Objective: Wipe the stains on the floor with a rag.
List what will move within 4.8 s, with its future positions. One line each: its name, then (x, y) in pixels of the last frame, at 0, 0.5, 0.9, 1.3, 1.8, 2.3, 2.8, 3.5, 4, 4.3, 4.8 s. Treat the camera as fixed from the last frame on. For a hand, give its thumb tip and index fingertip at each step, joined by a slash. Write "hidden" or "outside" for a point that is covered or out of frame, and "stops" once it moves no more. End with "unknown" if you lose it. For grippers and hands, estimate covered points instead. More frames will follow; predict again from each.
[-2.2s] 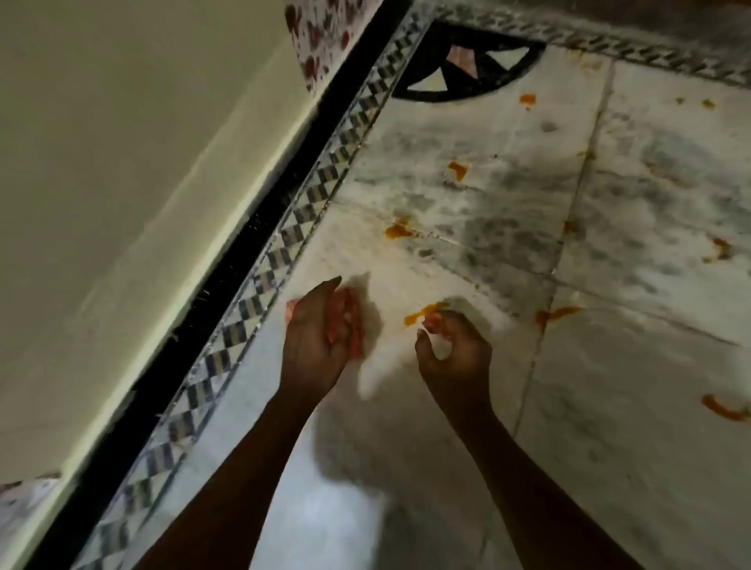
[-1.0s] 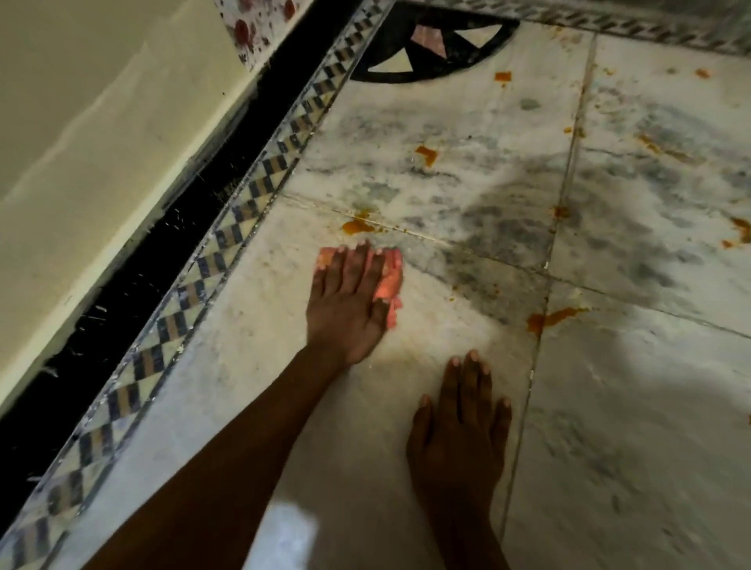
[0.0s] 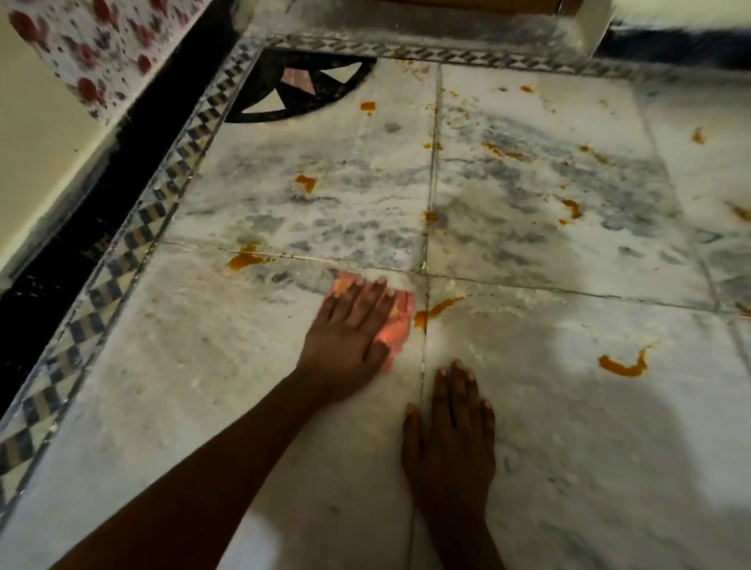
pink rag: (372, 317) (384, 321) (329, 320) (280, 323) (283, 310) (303, 294) (350, 310) (292, 275) (329, 341) (403, 285) (371, 302)
left hand: (384, 340)/(385, 292) (369, 327)/(365, 284) (164, 313)/(141, 296) (157, 313)/(135, 295) (155, 312)/(131, 291) (151, 311)/(130, 290) (148, 311)/(129, 289) (158, 315)/(138, 296) (257, 387)/(234, 359) (276, 383)/(237, 355) (324, 400)/(285, 365)
right hand: (419, 408)/(451, 374) (422, 400)/(445, 368) (286, 325)/(301, 284) (243, 333)/(254, 290) (252, 324)/(248, 288) (274, 303)/(268, 267) (317, 315)/(319, 281) (250, 280)/(252, 245) (296, 361)/(277, 324) (361, 287)/(360, 254) (332, 310)/(322, 276)

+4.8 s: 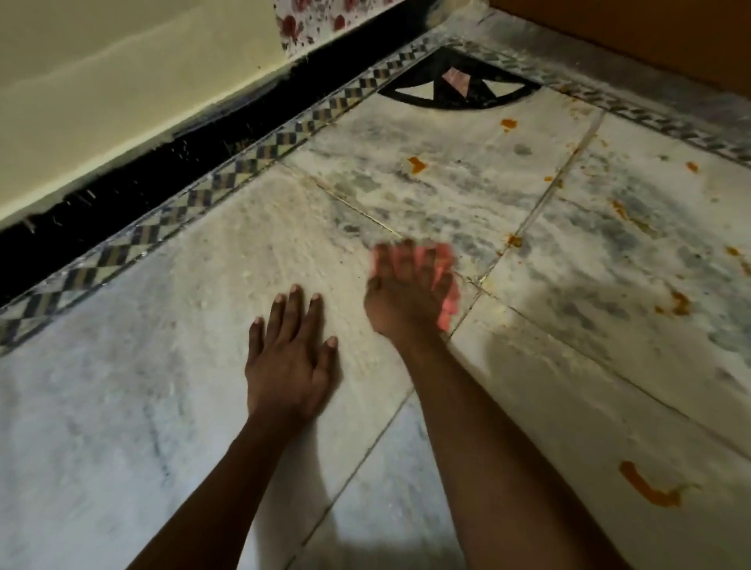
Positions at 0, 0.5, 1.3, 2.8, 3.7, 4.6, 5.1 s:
pink rag: (414, 286) (438, 306) (569, 385) (605, 408) (738, 472) outside outside
left hand: (330, 339)/(315, 294) (332, 339)/(317, 296) (471, 432)/(465, 378) (470, 427)/(461, 376) (625, 467)/(597, 391) (659, 413)/(640, 364) (666, 409)/(650, 359)
right hand: (377, 273)/(385, 242) (396, 300)/(400, 262) (523, 365)/(534, 327) (565, 386)/(570, 346) (683, 440)/(677, 396) outside outside

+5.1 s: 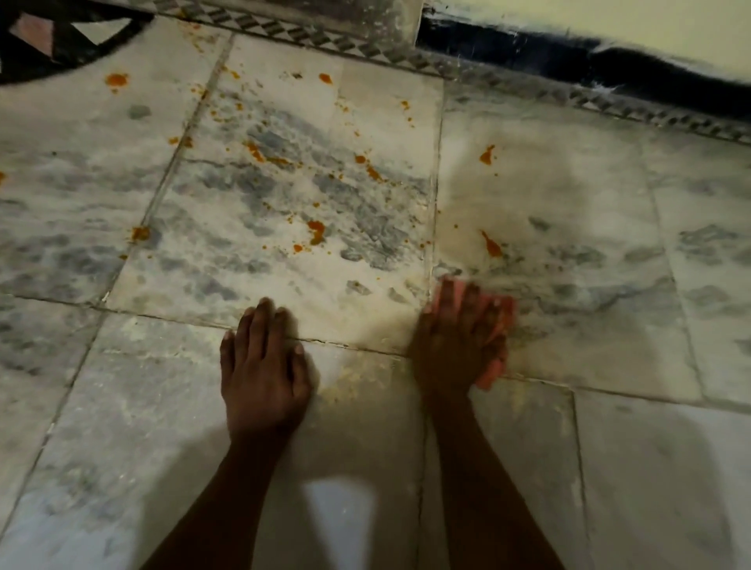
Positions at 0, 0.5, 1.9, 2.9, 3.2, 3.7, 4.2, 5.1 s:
pink rag: (469, 330) (466, 319) (494, 332) (471, 265) (495, 245) (427, 242) (382, 251) (354, 261)
right hand: (430, 313)/(454, 285) (433, 306)/(454, 277) (531, 321)/(536, 323) (440, 269)/(463, 243) (463, 227)/(488, 216) (396, 242)/(418, 214) (351, 256)/(365, 223) (320, 268)/(332, 234)

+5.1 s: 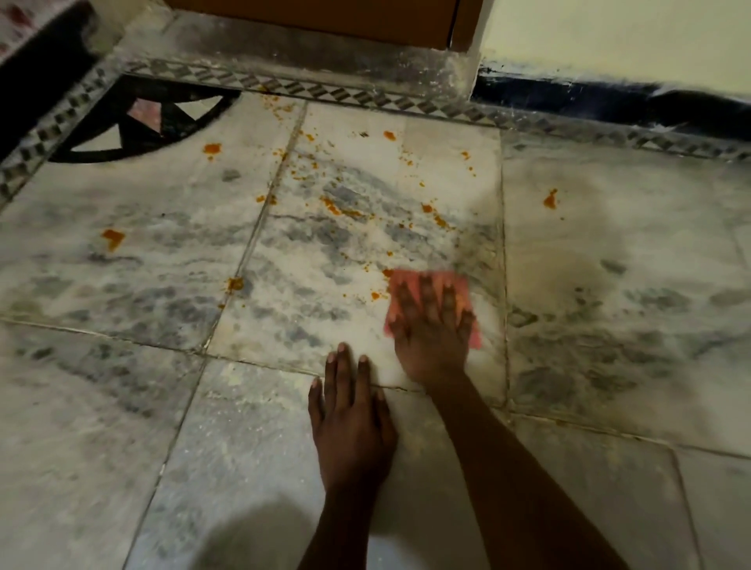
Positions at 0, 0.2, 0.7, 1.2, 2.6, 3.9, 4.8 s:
pink rag: (431, 308) (477, 331) (445, 295) (400, 263) (412, 304) (364, 348) (262, 306)
left hand: (376, 391)/(362, 358) (348, 392)/(342, 354) (291, 356)/(276, 323) (289, 353)/(275, 318) (284, 355)/(272, 320) (166, 358)/(149, 326) (114, 355)/(89, 332)
right hand: (398, 316)/(407, 282) (446, 332)/(462, 298) (411, 283)/(443, 255) (362, 260)/(387, 230) (386, 297)/(410, 270) (335, 358)/(352, 315) (237, 327)/(242, 293)

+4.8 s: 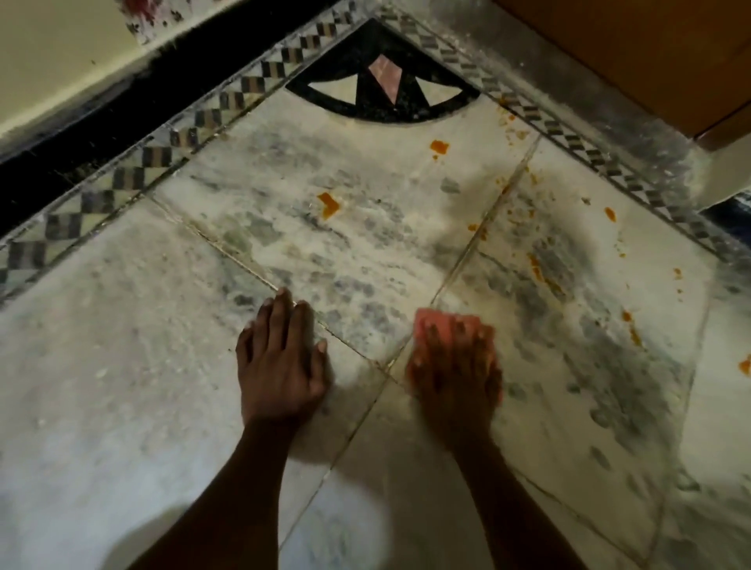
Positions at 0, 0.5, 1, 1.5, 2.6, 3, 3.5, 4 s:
pink rag: (455, 353) (456, 349) (455, 331) (444, 317) (376, 267) (380, 220) (324, 190) (300, 165)
left hand: (318, 341)/(298, 303) (320, 342)/(298, 304) (320, 342)/(298, 304) (319, 341)/(298, 305) (219, 261)/(193, 228) (212, 254)/(193, 225) stops
right hand: (424, 361)/(435, 325) (425, 354)/(437, 320) (423, 330)/(441, 299) (413, 314)/(427, 283) (335, 268)/(347, 234) (335, 216)/(352, 187) (282, 197)/(290, 164) (258, 170)/(270, 136)

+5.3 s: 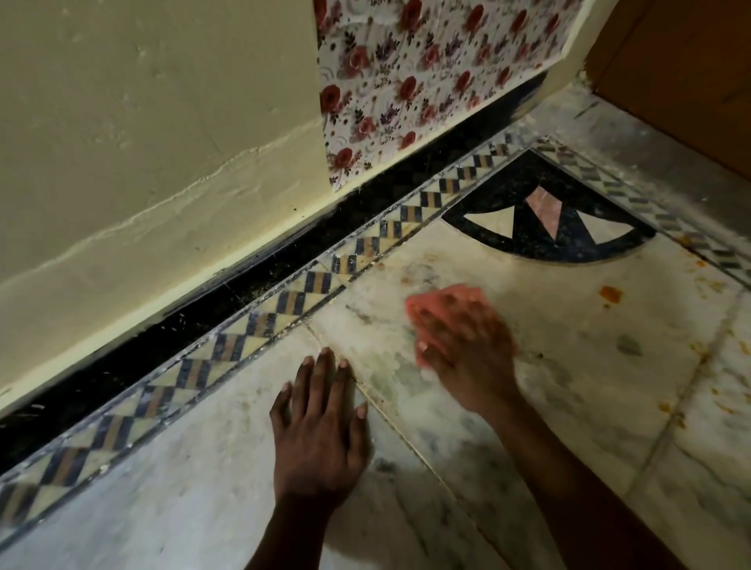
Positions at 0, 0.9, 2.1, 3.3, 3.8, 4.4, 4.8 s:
pink rag: (456, 326) (478, 289) (583, 395) outside outside outside outside
left hand: (358, 408)/(340, 365) (358, 407)/(340, 364) (411, 461)/(384, 410) (573, 541)/(549, 469) (689, 526)/(662, 466) stops
right hand: (428, 342)/(426, 306) (441, 297)/(446, 264) (548, 400)/(545, 358) (712, 550)/(709, 492) outside outside outside

